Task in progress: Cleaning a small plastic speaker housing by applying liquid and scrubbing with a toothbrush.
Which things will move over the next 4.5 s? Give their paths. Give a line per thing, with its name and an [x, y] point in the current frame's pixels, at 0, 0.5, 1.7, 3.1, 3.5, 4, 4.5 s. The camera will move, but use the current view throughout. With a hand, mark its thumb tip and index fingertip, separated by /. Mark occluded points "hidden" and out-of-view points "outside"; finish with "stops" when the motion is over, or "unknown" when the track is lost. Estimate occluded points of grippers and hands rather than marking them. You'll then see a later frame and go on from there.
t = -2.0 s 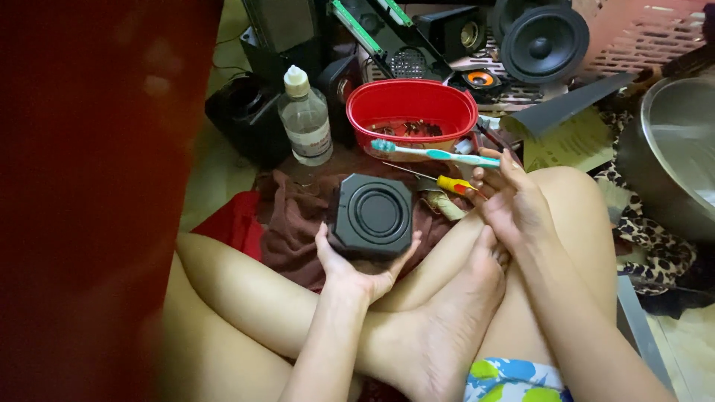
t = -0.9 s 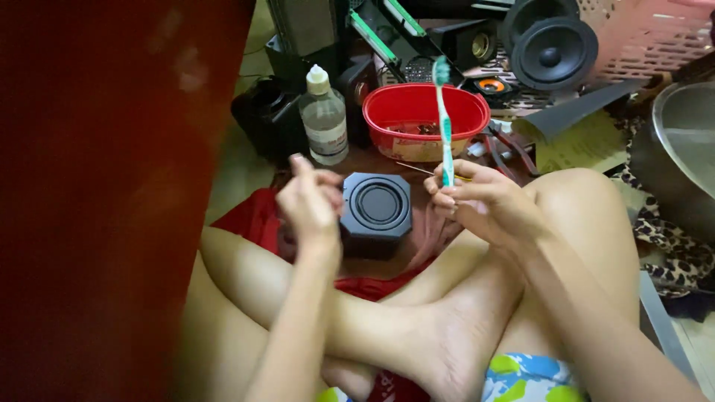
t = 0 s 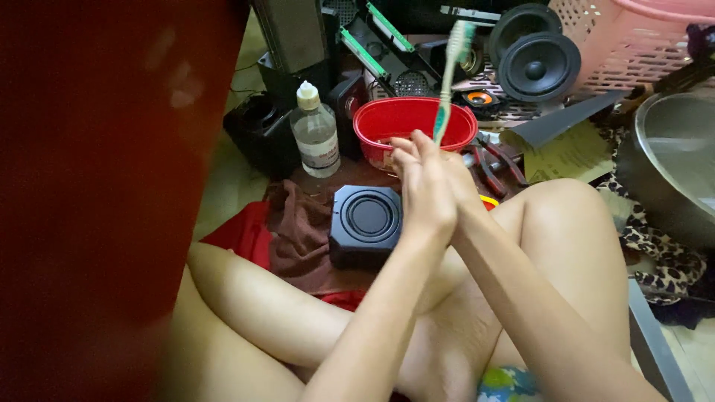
black plastic speaker housing: [366, 226] [366, 226] [352, 244] [354, 245] [355, 244] [350, 245] [356, 242]
white and teal toothbrush: [445, 100] [452, 107] [399, 197] [420, 193] [426, 168] [421, 160] [407, 186]
left hand: [417, 136]/[424, 151] [316, 132]/[305, 137] [382, 258]/[344, 185] [381, 258]/[346, 186] [382, 256]/[345, 184] [379, 256]/[344, 186] [376, 258]/[344, 185]
right hand: [425, 146]/[395, 148] [425, 145]/[401, 170] [414, 200]/[407, 192] [438, 202]/[432, 195] [451, 180]/[444, 173] [464, 134]/[455, 151] [443, 152]/[436, 169]

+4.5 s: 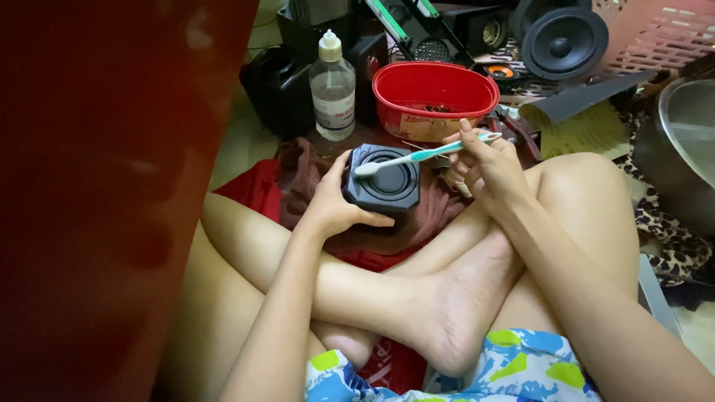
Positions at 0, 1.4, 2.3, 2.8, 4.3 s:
white and teal toothbrush: [425, 154] [419, 153] [435, 161] [438, 158] [436, 138]
right hand: [463, 120]/[454, 139] [460, 116]/[444, 138] [467, 119]/[461, 141] [469, 121]/[466, 141] [476, 112]/[464, 133]

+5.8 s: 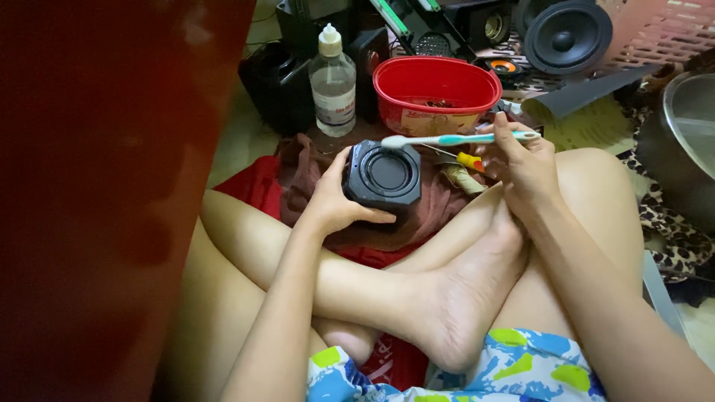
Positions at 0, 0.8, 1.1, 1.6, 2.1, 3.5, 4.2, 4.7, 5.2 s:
white and teal toothbrush: [457, 140] [488, 157] [485, 166] [455, 163] [456, 165] [482, 168] [493, 164] [484, 133] [505, 131]
left hand: [396, 220]/[366, 149] [396, 220]/[365, 147] [376, 226]/[350, 144] [377, 229]/[359, 154] [377, 230]/[359, 154] [383, 228]/[359, 153] [377, 226]/[359, 154] [377, 226]/[357, 152] [383, 200]/[367, 168]
right hand: [499, 113]/[491, 136] [528, 126]/[530, 147] [527, 133]/[522, 143] [491, 131]/[484, 149] [490, 130]/[484, 148] [514, 127]/[520, 144] [535, 129]/[531, 136] [536, 113]/[517, 127] [562, 115]/[546, 127]

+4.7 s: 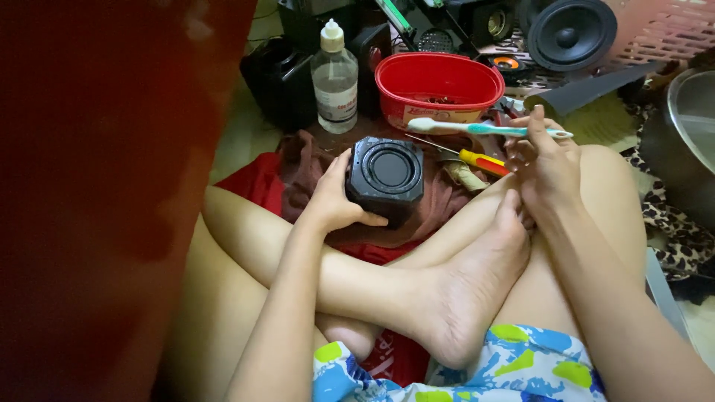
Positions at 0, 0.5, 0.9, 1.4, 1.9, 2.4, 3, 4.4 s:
black plastic speaker housing: [385, 181] [387, 179] [391, 196] [391, 196] [390, 204] stops
white and teal toothbrush: [487, 130] [508, 127] [494, 126] [486, 130] [451, 148] [446, 161] [451, 164] [449, 174]
left hand: [379, 223]/[359, 149] [384, 197]/[369, 165] [383, 174]/[392, 179] [357, 137]/[348, 207] [327, 160]/[332, 188] [359, 174]/[354, 212] [362, 175]/[361, 198] [335, 218]/[335, 220]
right hand: [540, 109]/[520, 123] [567, 111]/[550, 123] [550, 108]/[533, 120] [541, 103]/[519, 117] [484, 127]/[477, 138] [473, 131]/[474, 143] [481, 135]/[481, 145] [477, 142]/[480, 157]

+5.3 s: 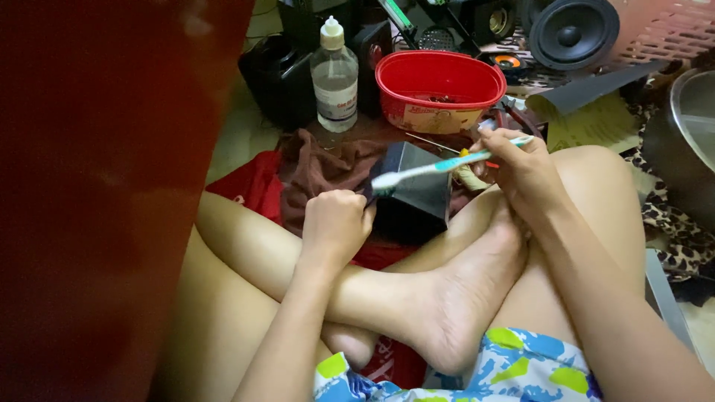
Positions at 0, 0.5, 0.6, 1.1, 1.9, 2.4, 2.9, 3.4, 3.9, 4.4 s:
black plastic speaker housing: [408, 192] [408, 192] [409, 191] [391, 180] stops
white and teal toothbrush: [451, 163] [450, 167] [450, 150] [460, 145] [476, 143] [485, 152] [470, 159] [486, 148] [497, 140] [455, 133]
left hand: [370, 209]/[357, 215] [371, 209]/[356, 215] [369, 209]/[356, 214] [356, 194]/[343, 211] [356, 196]/[346, 212] stops
right hand: [484, 129]/[482, 141] [484, 133]/[481, 143] [486, 128]/[479, 141] [495, 121]/[487, 136] [511, 123]/[505, 133] [520, 129]/[518, 137] [503, 127]/[502, 140] [522, 124]/[523, 138] [538, 124]/[533, 133] [488, 109]/[482, 127]

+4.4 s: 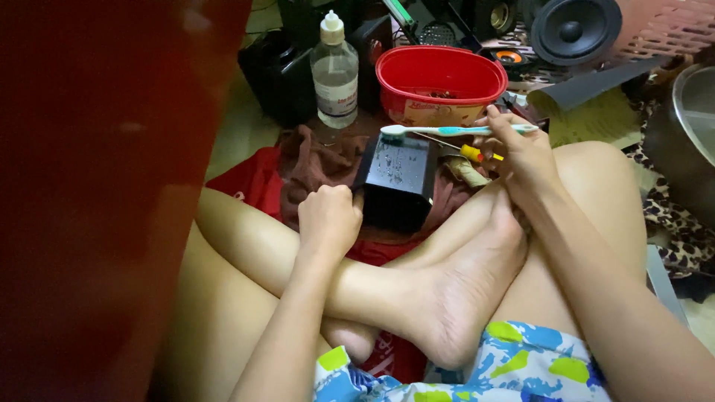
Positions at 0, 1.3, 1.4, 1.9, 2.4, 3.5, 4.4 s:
black plastic speaker housing: [395, 182] [395, 168] [394, 172] [384, 184] [384, 183] [383, 173] [388, 165]
white and teal toothbrush: [456, 131] [501, 124] [499, 127] [466, 144] [459, 145] [440, 148] [437, 157]
left hand: [357, 199]/[346, 210] [381, 195]/[380, 219] [380, 198]/[384, 228] [390, 209]/[392, 226] [388, 232]/[385, 211] [380, 183]/[381, 174] [405, 209]/[390, 168]
right hand: [488, 107]/[483, 125] [554, 113]/[541, 119] [546, 116]/[538, 118] [502, 119]/[497, 134] [492, 119]/[486, 137] [472, 124]/[465, 133] [469, 132]/[462, 142]

